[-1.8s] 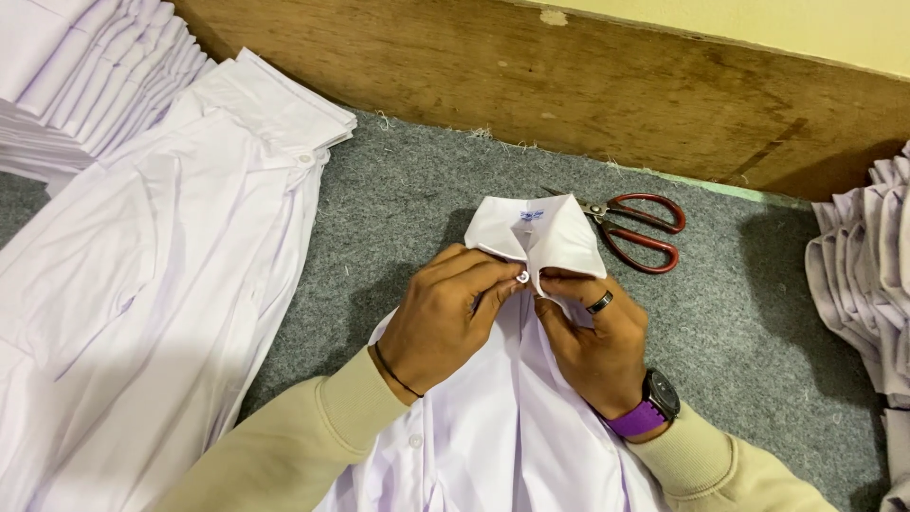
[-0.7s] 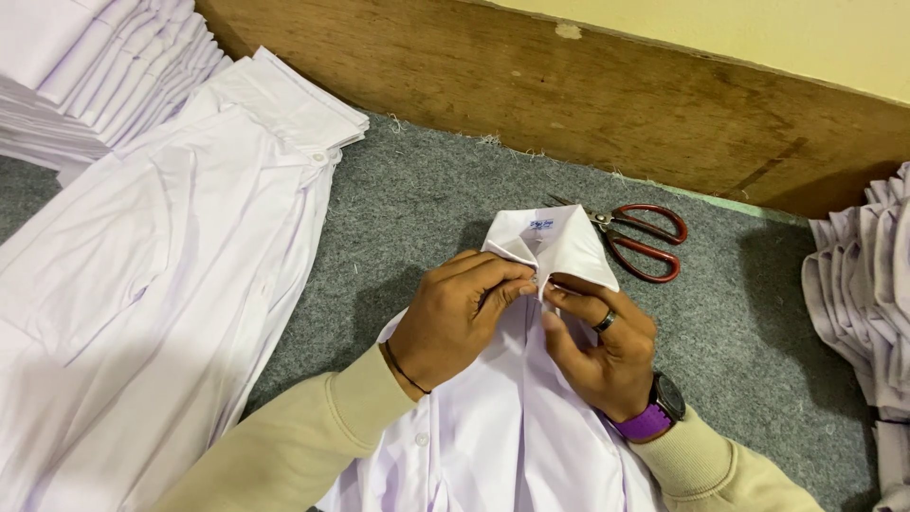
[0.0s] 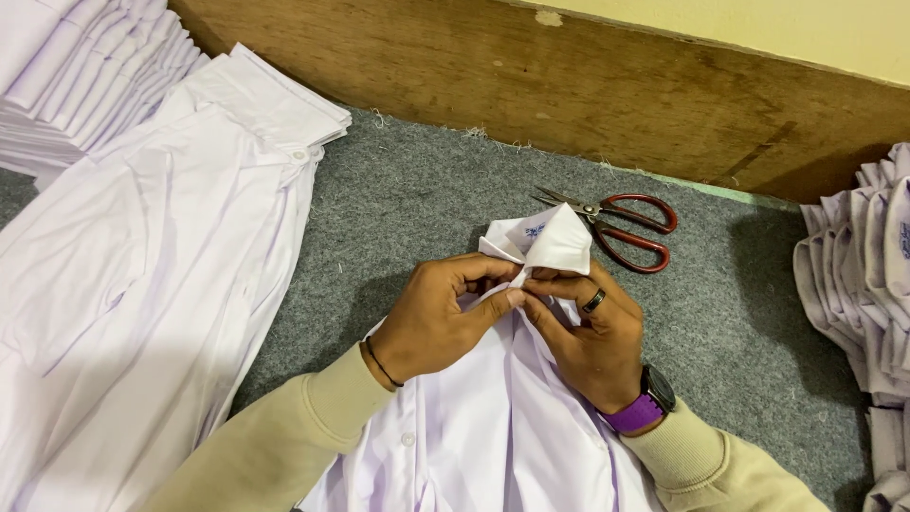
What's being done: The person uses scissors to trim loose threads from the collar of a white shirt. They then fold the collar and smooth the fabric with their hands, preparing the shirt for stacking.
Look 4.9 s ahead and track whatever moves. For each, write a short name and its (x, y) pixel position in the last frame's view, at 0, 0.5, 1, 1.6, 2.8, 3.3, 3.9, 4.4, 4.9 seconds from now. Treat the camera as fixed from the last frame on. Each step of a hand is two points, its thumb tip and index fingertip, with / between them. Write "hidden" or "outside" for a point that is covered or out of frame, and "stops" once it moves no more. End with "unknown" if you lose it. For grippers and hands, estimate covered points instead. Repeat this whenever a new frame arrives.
left hand: (520, 290)/(527, 276) (514, 279)/(528, 270) (510, 274)/(526, 275) (510, 282)/(521, 282) (513, 288)/(518, 285) (509, 290)/(520, 290) (516, 297)/(520, 287) (514, 298)/(521, 290) (513, 296)/(516, 296)

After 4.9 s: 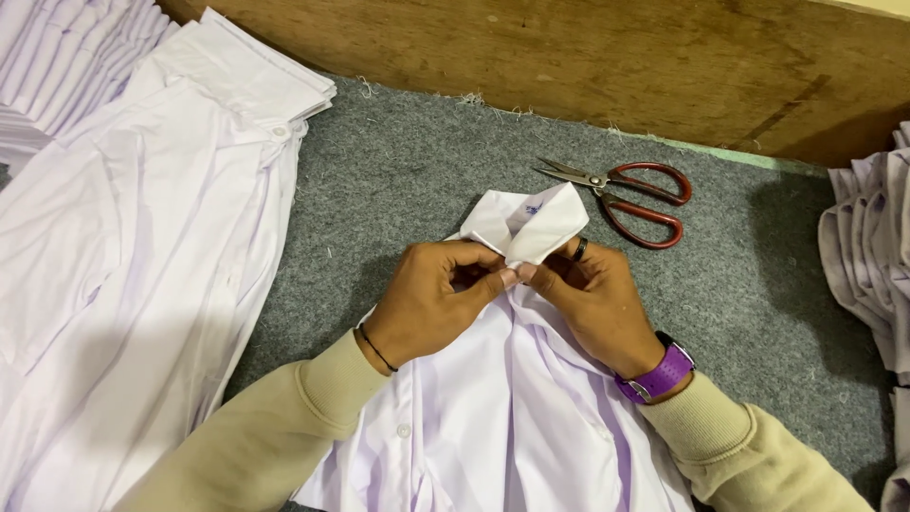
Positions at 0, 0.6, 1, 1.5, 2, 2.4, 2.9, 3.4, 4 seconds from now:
white collared shirt: (508, 366) (507, 366) (506, 365) (503, 365) (509, 370) (509, 368) (504, 388) (496, 408) (489, 412)
left hand: (509, 278)/(512, 278) (503, 270)/(508, 283) (500, 272)/(507, 280) (493, 299)/(486, 291) (497, 296)/(532, 229) (495, 287)/(496, 274) (493, 333)/(470, 327) (471, 331)/(462, 324) (471, 328)/(448, 301)
right hand: (517, 268)/(519, 257) (508, 293)/(516, 260) (509, 293)/(512, 255) (516, 290)/(539, 288) (566, 266)/(535, 227) (555, 287)/(563, 273) (528, 360)/(559, 327) (472, 380)/(534, 371) (472, 369)/(508, 361)

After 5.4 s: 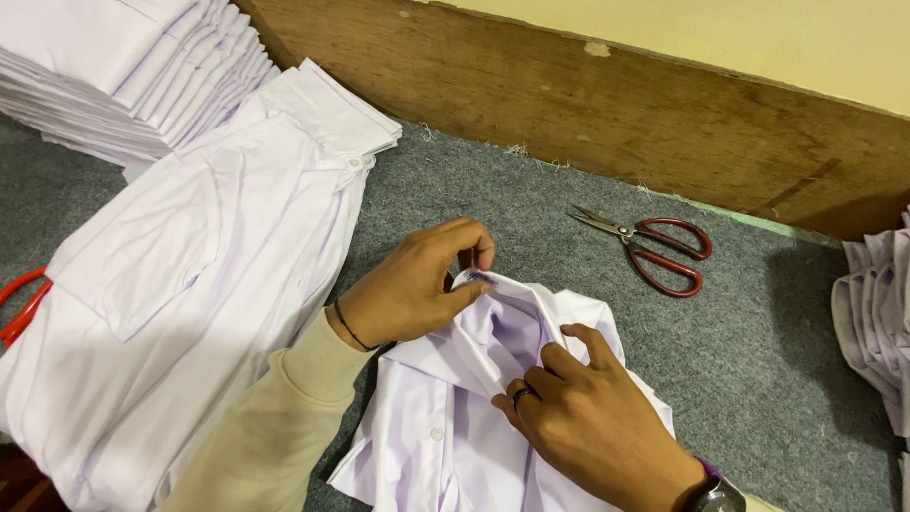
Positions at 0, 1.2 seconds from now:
white collared shirt: (486, 395) (525, 401)
left hand: (483, 284)/(481, 272) (484, 302)/(462, 283)
right hand: (494, 397)/(539, 407) (581, 342)/(591, 305)

